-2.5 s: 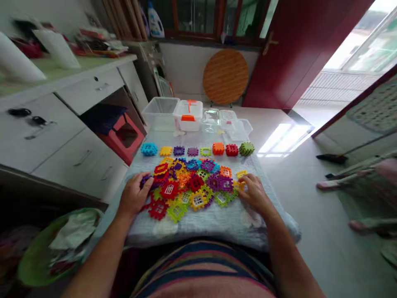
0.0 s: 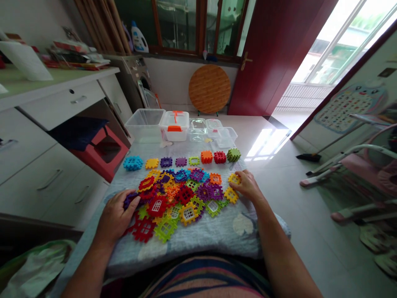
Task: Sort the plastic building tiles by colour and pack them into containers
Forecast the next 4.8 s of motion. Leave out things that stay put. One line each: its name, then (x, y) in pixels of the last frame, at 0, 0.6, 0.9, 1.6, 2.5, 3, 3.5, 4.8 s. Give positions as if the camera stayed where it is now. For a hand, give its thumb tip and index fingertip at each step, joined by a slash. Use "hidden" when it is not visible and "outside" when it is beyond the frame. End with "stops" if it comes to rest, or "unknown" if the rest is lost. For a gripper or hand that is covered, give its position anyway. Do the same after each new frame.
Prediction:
yellow tiles: (234, 180) (232, 194) (228, 188) (187, 179) (184, 178) (153, 158) (152, 161) (150, 162)
left hand: (139, 197)/(137, 192) (139, 198)/(138, 192) (139, 197)/(138, 191) (183, 188)/(184, 168) (183, 186)/(186, 172) (150, 165)/(153, 155) (148, 169)/(152, 159) (149, 191)/(156, 177)
right hand: (232, 183)/(234, 175) (228, 199)/(230, 191) (224, 192)/(225, 183) (188, 187)/(181, 175) (186, 186)/(182, 173) (212, 174)/(209, 167) (222, 169)/(221, 170) (222, 170)/(221, 171)

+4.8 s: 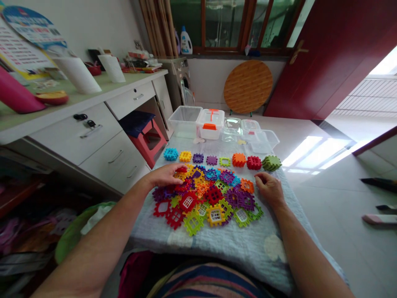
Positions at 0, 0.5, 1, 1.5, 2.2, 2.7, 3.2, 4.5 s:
red open-frame tile: (181, 171) (187, 171) (204, 186) (204, 184) (215, 186) (226, 175) (225, 187) (227, 182)
red window tile: (214, 195) (214, 195) (214, 195) (213, 195) (212, 195) (222, 187) (224, 190) (227, 184)
left hand: (182, 182)/(189, 171) (189, 171)/(197, 168) (183, 179)/(185, 172) (179, 175)/(179, 174) (172, 178)/(174, 176) (174, 179)/(175, 178) stops
right hand: (256, 178)/(254, 179) (256, 178)/(253, 179) (250, 179)/(248, 180) (204, 187)/(209, 185) (218, 196)/(212, 181) (226, 184)/(225, 169) (234, 195)/(223, 181) (229, 191)/(224, 181)

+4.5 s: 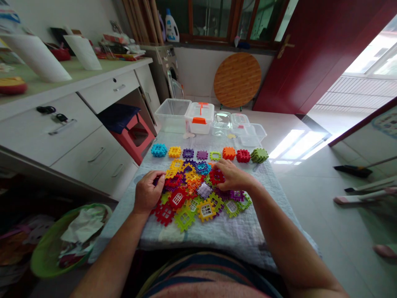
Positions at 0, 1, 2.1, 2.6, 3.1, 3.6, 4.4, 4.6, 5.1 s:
red open-frame tile: (217, 175) (242, 153) stops
red window tile: (217, 178) (242, 155) hidden hidden hidden hidden hidden hidden hidden
lime green door tile: (184, 218) (184, 218) (186, 220) (187, 215) (188, 210) (189, 211) (202, 184) (201, 188) (199, 187)
lime green window tile: hidden (211, 181) (211, 181) (214, 179) (215, 178) (215, 178) (218, 176) (215, 179) (201, 188)
left hand: (163, 176)/(166, 175) (163, 176)/(165, 175) (187, 224)/(190, 213) (183, 223)/(189, 220) (180, 216)/(192, 199) (182, 214)/(186, 213) (202, 191)/(201, 185) (202, 202)/(201, 181) (180, 178)/(179, 165)
right hand: (219, 185)/(214, 175) (247, 159)/(241, 149) (218, 194)/(218, 197) (221, 178)/(221, 178) (219, 185)/(214, 172) (218, 184)/(214, 173) (218, 182)/(218, 171) (216, 184)/(215, 173) (202, 195)/(197, 180)

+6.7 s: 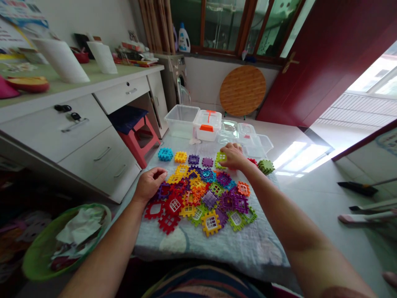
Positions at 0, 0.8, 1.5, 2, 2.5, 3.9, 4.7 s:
purple window tile: (223, 178) (223, 178) (223, 178) (232, 179) stops
left hand: (167, 174)/(166, 175) (166, 174)/(166, 174) (166, 176)/(165, 175) (173, 174)/(172, 174) (217, 191)/(219, 185) (221, 181)/(219, 187) (210, 179)/(213, 173)
right hand: (221, 163)/(220, 154) (219, 171)/(220, 162) (226, 185)/(228, 174) (237, 175)/(236, 186) (238, 177)/(236, 176) (233, 183)/(232, 185) (236, 178)/(233, 173)

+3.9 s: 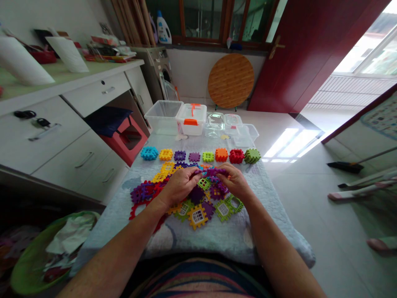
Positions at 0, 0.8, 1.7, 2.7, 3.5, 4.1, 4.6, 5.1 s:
purple window tile: (215, 172) (216, 173) (216, 174) (210, 165) (194, 155) stops
blue tile with white window: (211, 174) (211, 174) (211, 174) (211, 174) (211, 174) (211, 174) (211, 174) (200, 171)
left hand: (202, 174)/(202, 180) (193, 174)/(196, 167) (187, 174)/(188, 168) (157, 167)/(158, 166) (172, 172)/(171, 166) (172, 174)/(171, 171) (176, 172)/(175, 166) (178, 177)/(178, 172)
right hand: (216, 174)/(216, 176) (221, 170)/(218, 164) (217, 181)/(214, 166) (210, 174)/(210, 163) (192, 161)/(195, 152) (195, 161)/(194, 153) (197, 153)/(195, 150) (201, 174)/(196, 166)

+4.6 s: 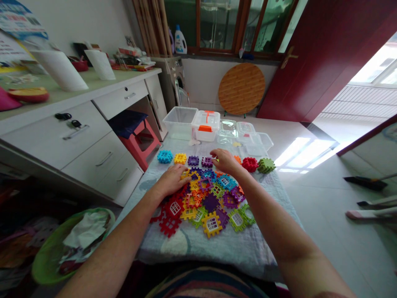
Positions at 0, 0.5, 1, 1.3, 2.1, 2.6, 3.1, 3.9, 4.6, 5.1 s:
blue tile with white window: (226, 181) (214, 177) (218, 183) (228, 182) (228, 182) (228, 182) (228, 182) (230, 184) hidden hidden
left hand: (191, 177)/(190, 171) (193, 182)/(192, 177) (197, 185)/(197, 181) (181, 177)/(180, 174) (179, 177)/(176, 174) (175, 176)/(174, 173) (184, 174)/(183, 170) (196, 182)/(198, 180) (190, 181)/(200, 175) (197, 190)/(204, 182)
right hand: (212, 160)/(209, 156) (215, 180)/(210, 172) (216, 187)/(211, 181) (234, 177)/(230, 175) (241, 181)/(237, 179) (223, 194)/(220, 193) (236, 194)/(234, 181) (222, 195)/(223, 183) stops

